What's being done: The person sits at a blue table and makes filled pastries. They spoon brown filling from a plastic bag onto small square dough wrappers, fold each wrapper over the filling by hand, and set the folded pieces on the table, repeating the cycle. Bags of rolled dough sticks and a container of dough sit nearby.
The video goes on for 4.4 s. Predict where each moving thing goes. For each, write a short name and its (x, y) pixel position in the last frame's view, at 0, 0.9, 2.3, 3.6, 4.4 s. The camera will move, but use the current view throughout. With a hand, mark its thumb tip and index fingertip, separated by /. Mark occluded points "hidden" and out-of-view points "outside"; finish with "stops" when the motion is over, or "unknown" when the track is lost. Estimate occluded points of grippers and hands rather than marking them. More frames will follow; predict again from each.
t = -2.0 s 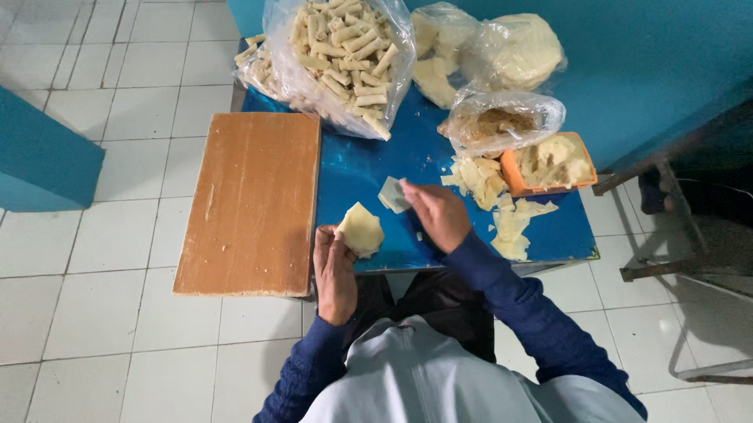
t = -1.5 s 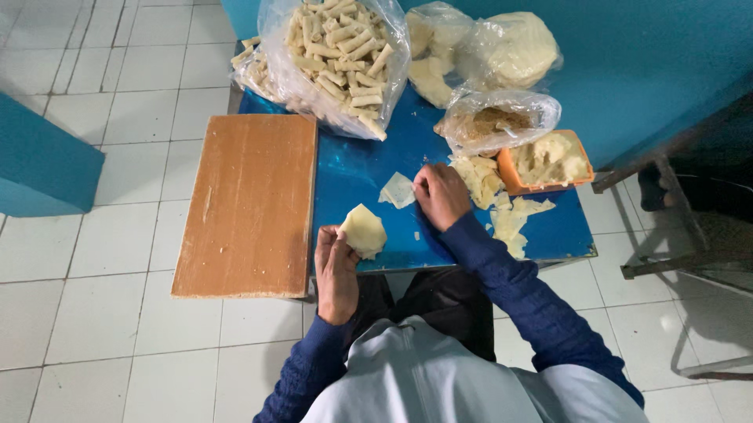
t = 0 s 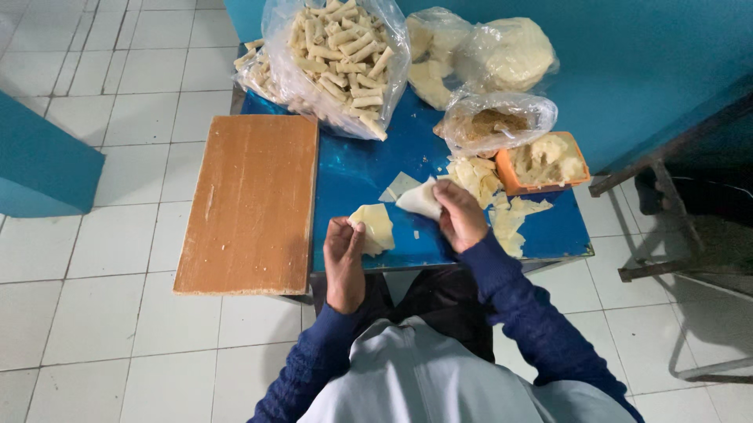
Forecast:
thin square dough wrapper: (420, 199) (405, 197) (404, 204) hidden hidden
thin square dough wrapper: hidden hidden (400, 180) (407, 194) hidden
left hand: (360, 225)/(356, 226) (367, 221)/(365, 223) (347, 215)/(349, 224) (377, 229)/(379, 221) (366, 232)/(355, 211)
right hand: (436, 190)/(431, 188) (407, 219)/(404, 204) (420, 190)/(417, 184) (415, 208)/(410, 205) (411, 230)/(405, 219)

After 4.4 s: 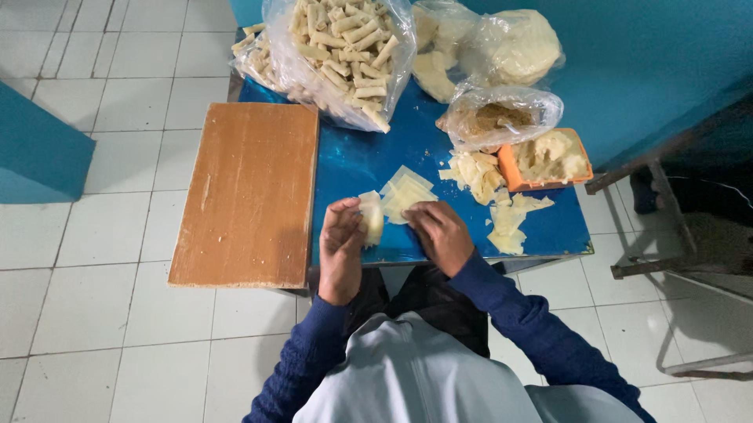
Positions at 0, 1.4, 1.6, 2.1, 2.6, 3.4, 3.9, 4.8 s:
stack of dough wrappers: (371, 220) (405, 224) (409, 240) (408, 222) (392, 234) hidden hidden hidden
crumpled dough wrapper piece: hidden hidden hidden hidden hidden (477, 223) (454, 225) hidden
left hand: (365, 226)/(354, 204) (396, 229)/(400, 216) (398, 243)/(403, 228) (404, 225)/(389, 203) (382, 234)/(393, 227) (436, 241)/(431, 226) (446, 268)/(451, 262) (416, 263)/(414, 233)
right hand: (410, 224)/(404, 213) (421, 223)/(418, 197) (416, 236)/(413, 225) (413, 207)/(422, 201) (401, 228)/(394, 218) (487, 227)/(489, 196) (463, 217)/(461, 194) (551, 163)/(529, 152)

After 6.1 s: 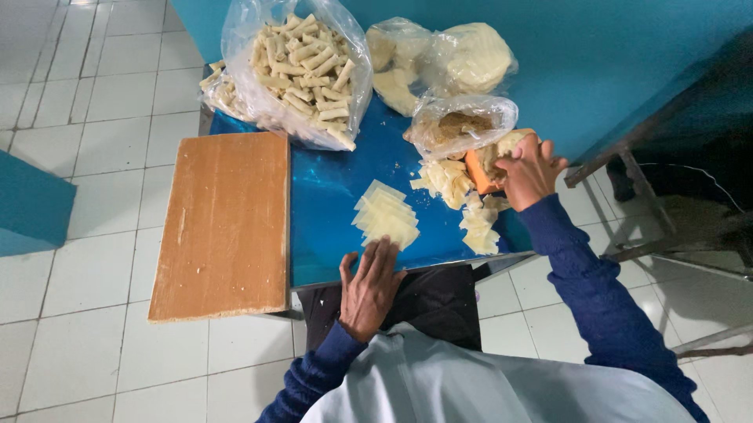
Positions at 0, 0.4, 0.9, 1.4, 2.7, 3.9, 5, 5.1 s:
right hand: (507, 177)/(498, 169) (503, 180)/(498, 172) (461, 216)/(421, 211) (428, 226)/(406, 217) (417, 210)/(387, 200) (474, 163)/(443, 156) (410, 195)/(382, 186) (415, 190)/(389, 180)

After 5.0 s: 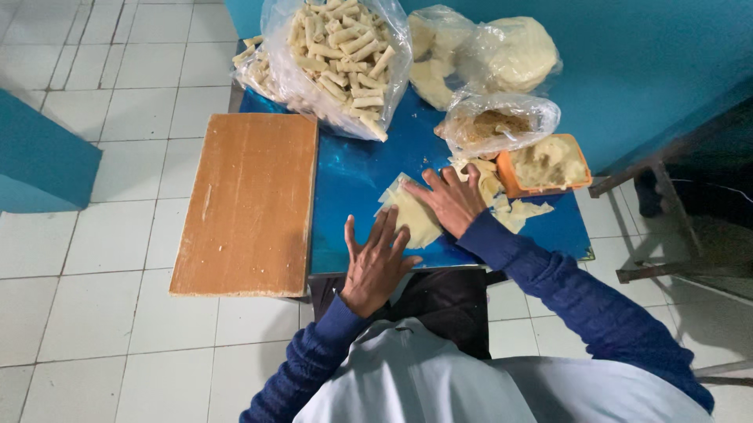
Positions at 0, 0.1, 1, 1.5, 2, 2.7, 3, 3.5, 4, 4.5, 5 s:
right hand: (433, 191)/(405, 179) (438, 186)/(413, 174) (456, 216)/(413, 204) (449, 223)/(417, 216) (562, 206)/(541, 183) (571, 206)/(540, 190) (548, 225)/(535, 177) (573, 222)/(551, 184) (560, 222)/(544, 188) (539, 218)/(534, 172) (563, 235)/(541, 197)

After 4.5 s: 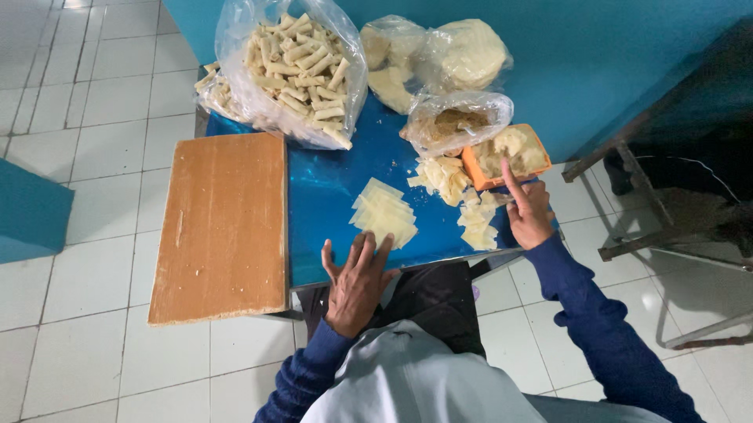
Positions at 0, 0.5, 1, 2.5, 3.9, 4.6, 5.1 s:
white plastic spoon: hidden hidden hidden (463, 125) (416, 228) (461, 121) (482, 127)
left hand: (394, 273)/(389, 237) (395, 271)/(389, 235) (396, 273)/(390, 237) (383, 257)/(372, 230) (376, 240)/(370, 232) stops
right hand: (514, 207)/(501, 163) (537, 221)/(511, 187) (534, 213)/(519, 179) (488, 116)/(478, 112) (464, 231)/(442, 218) (486, 122)/(476, 112) (519, 126)/(512, 121)

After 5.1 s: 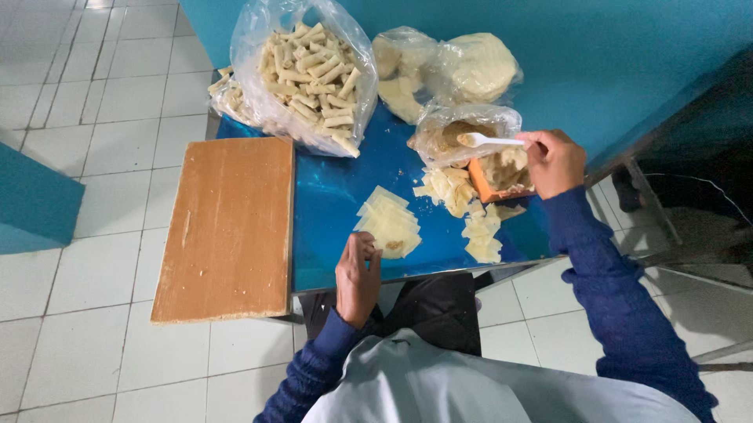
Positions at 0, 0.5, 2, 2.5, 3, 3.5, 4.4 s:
white plastic spoon: (489, 140) (414, 234) hidden hidden hidden hidden hidden
left hand: (378, 249)/(371, 240) (379, 249)/(372, 239) (386, 262)/(402, 236) (387, 265)/(398, 240) (398, 266)/(390, 240) (386, 238)/(387, 237) (387, 232)/(385, 234)
right hand: (527, 140)/(520, 135) (451, 231)/(437, 222) (422, 238)/(422, 233) (419, 248)/(408, 225) (413, 242)/(404, 221) (402, 233)/(401, 226) (400, 235)/(398, 226)

